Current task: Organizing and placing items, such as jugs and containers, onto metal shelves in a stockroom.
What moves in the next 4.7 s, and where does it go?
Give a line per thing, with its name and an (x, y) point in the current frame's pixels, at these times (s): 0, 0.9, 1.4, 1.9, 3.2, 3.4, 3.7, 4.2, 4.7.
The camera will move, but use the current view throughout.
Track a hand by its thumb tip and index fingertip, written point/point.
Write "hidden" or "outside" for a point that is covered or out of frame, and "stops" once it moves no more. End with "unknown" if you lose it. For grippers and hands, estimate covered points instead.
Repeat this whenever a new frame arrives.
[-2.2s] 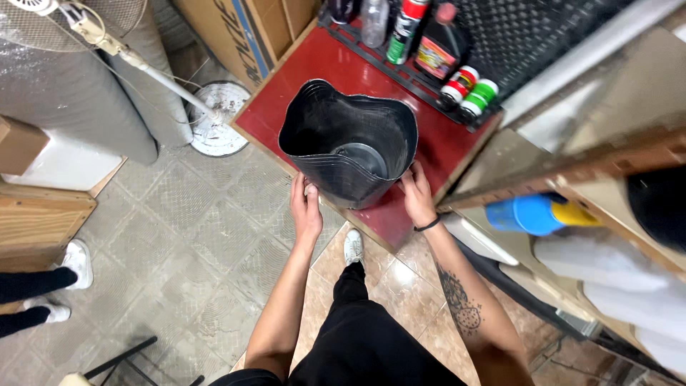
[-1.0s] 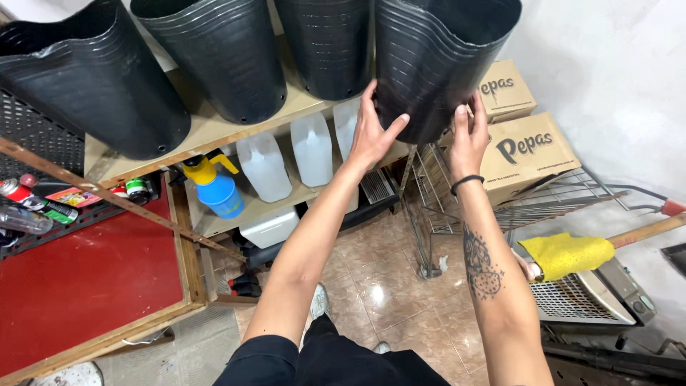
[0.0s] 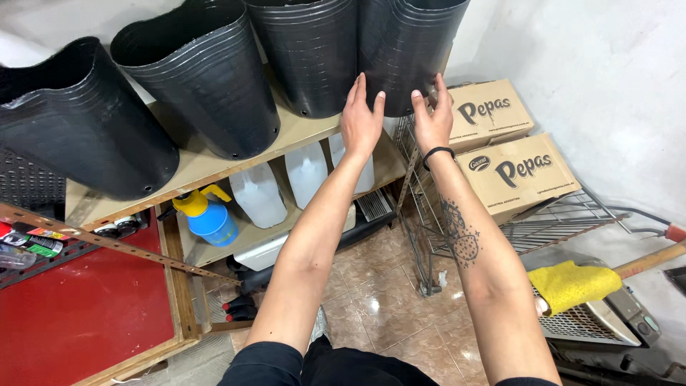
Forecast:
black plastic pot with wavy rim: (405, 48) (392, 96) stops
black plastic pot with pinched rim: (91, 123) (91, 123) (91, 123) (91, 123) (91, 123) (91, 123) (91, 123) (91, 123) (142, 150)
left hand: (381, 94)/(363, 73) outside/(235, 366) outside outside outside outside outside (136, 296)/(104, 276) (66, 188)/(43, 174)
right hand: (415, 89)/(440, 73) (427, 331)/(415, 297) outside outside outside outside outside (246, 243)/(244, 217) (176, 143)/(188, 124)

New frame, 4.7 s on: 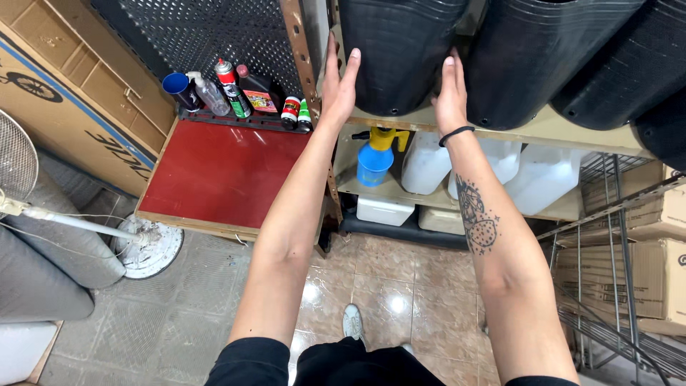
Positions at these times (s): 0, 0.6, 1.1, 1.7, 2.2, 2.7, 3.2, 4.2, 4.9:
black plastic pot with pinched rim: (397, 51) (387, 49) (295, 182) (213, 153) (175, 117) (183, 113) stops
black plastic pot with bent rim: (531, 59) (531, 59) (531, 59) (531, 59) (531, 59) (531, 59) (531, 59) (529, 27) (400, 128)
left hand: (354, 52)/(330, 33) (327, 91)/(313, 62) (259, 218)/(256, 211) (192, 180)/(188, 178) (155, 145)/(154, 144) (150, 157)/(144, 154) (279, 186)/(273, 170) (478, 49)/(460, 31) (351, 168)/(348, 147)
right hand: (451, 58)/(454, 45) (435, 89)/(433, 70) (341, 178)/(334, 165) (243, 144)/(251, 145) (208, 113)/(208, 117) (217, 119)/(221, 117) (359, 197)/(354, 180) (561, 65)/(561, 55) (452, 155)/(451, 135)

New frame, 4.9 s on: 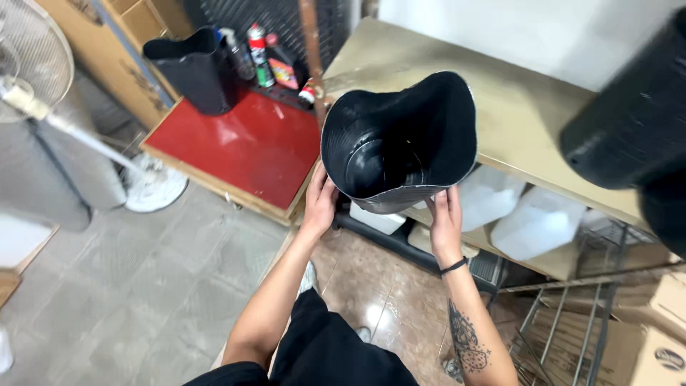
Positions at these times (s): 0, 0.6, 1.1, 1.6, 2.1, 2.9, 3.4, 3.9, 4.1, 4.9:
black plastic pot with bent rim: (397, 145) (234, 165) (186, 127) (170, 117) stops
black plastic pot with round rim: (632, 113) (632, 113) (632, 113) (632, 113) (632, 113) (632, 113) (632, 113) (659, 102) (645, 99) (354, 163)
left hand: (333, 171)/(337, 149) (199, 193)/(200, 187) (152, 153)/(152, 147) (131, 155)/(127, 151) (181, 172)/(177, 157) (479, 193)/(488, 162) (610, 101)/(600, 75) (624, 90)/(617, 72) (605, 98)/(602, 76) (297, 198)/(300, 176)
right hand: (441, 187)/(448, 167) (257, 162)/(265, 161) (209, 120)/(216, 122) (202, 115)/(208, 118) (298, 149)/(300, 134) (579, 283)/(595, 263) outside outside (669, 165)/outside (385, 203)/(387, 185)

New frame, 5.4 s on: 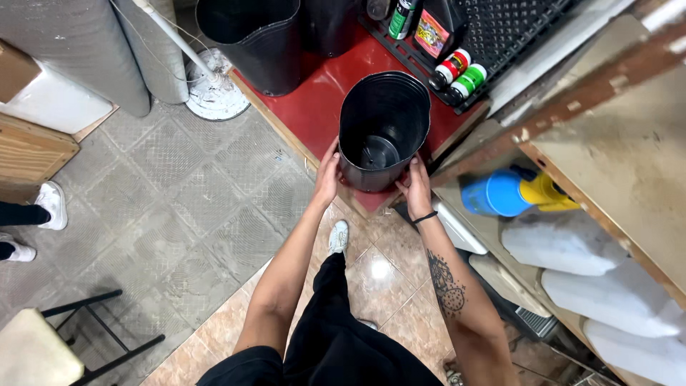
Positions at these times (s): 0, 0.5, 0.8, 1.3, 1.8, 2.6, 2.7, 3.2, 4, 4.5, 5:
black plastic pot with wavy rim: outside outside outside outside outside outside outside outside outside (432, 185) (334, 105)
black plastic pot with round rim: (383, 129) (385, 50) (382, 41) stops
left hand: (338, 153)/(339, 135) (339, 73)/(341, 57) (334, 64)/(335, 49) (319, 104)/(319, 81) (443, 247)/(454, 209) outside outside outside outside (379, 207)/(372, 178) (302, 137)/(291, 120)
right hand: (413, 154)/(415, 149) (414, 79)/(418, 82) (411, 69)/(415, 72) (427, 127)/(430, 110) outside/(594, 363) outside outside outside outside (462, 223)/(461, 209) (375, 134)/(374, 127)

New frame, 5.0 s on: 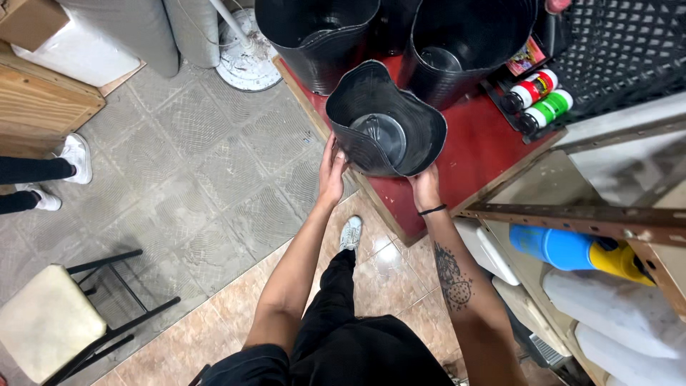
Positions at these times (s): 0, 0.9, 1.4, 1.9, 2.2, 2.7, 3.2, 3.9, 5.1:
black plastic pot with wavy rim: (384, 123) (369, 92) stops
blue and yellow pump sprayer: (568, 250) (568, 250) (568, 250) (568, 250) (568, 250) (543, 264) (516, 311) (441, 218) (507, 103)
left hand: (342, 152)/(332, 129) (324, 173)/(314, 145) (407, 284)/(414, 253) (509, 277)/(508, 249) (549, 246)/(541, 220) (550, 238)/(537, 223) (482, 284)/(484, 270) (411, 211)/(408, 192) (469, 120)/(472, 91)
right hand: (420, 154)/(420, 144) (428, 191)/(427, 172) (471, 348)/(475, 324) (533, 331)/(535, 315) (563, 285)/(559, 274) (573, 270)/(569, 263) (522, 345)/(533, 325) (451, 239)/(463, 223) (511, 128)/(524, 121)

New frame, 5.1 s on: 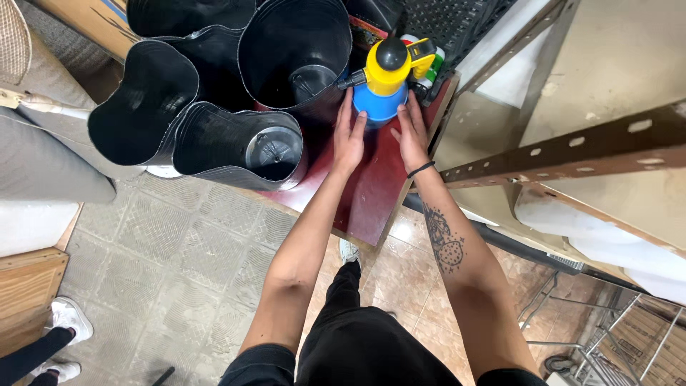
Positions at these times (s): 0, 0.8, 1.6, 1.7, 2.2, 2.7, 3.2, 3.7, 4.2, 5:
translucent white plastic jug: (584, 225) (584, 225) (584, 225) (584, 225) (583, 227) (589, 257) (485, 323) (416, 232) (437, 132) (438, 120)
left hand: (363, 114)/(350, 87) (404, 287)/(399, 258) (538, 258)/(534, 228) (544, 238)/(539, 210) (556, 198)/(537, 180) (527, 245)/(522, 219) (433, 313)/(432, 285) (376, 243)/(375, 216) (394, 145)/(395, 121) (373, 191)/(372, 164)
right hand: (400, 103)/(411, 88) (477, 338)/(484, 311) (588, 309)/(585, 290) (594, 286)/(589, 269) (620, 229)/(607, 216) (591, 291)/(593, 270) (494, 349)/(501, 321) (427, 256)/(436, 236) (433, 171)/(454, 160) (424, 235)/(437, 213)

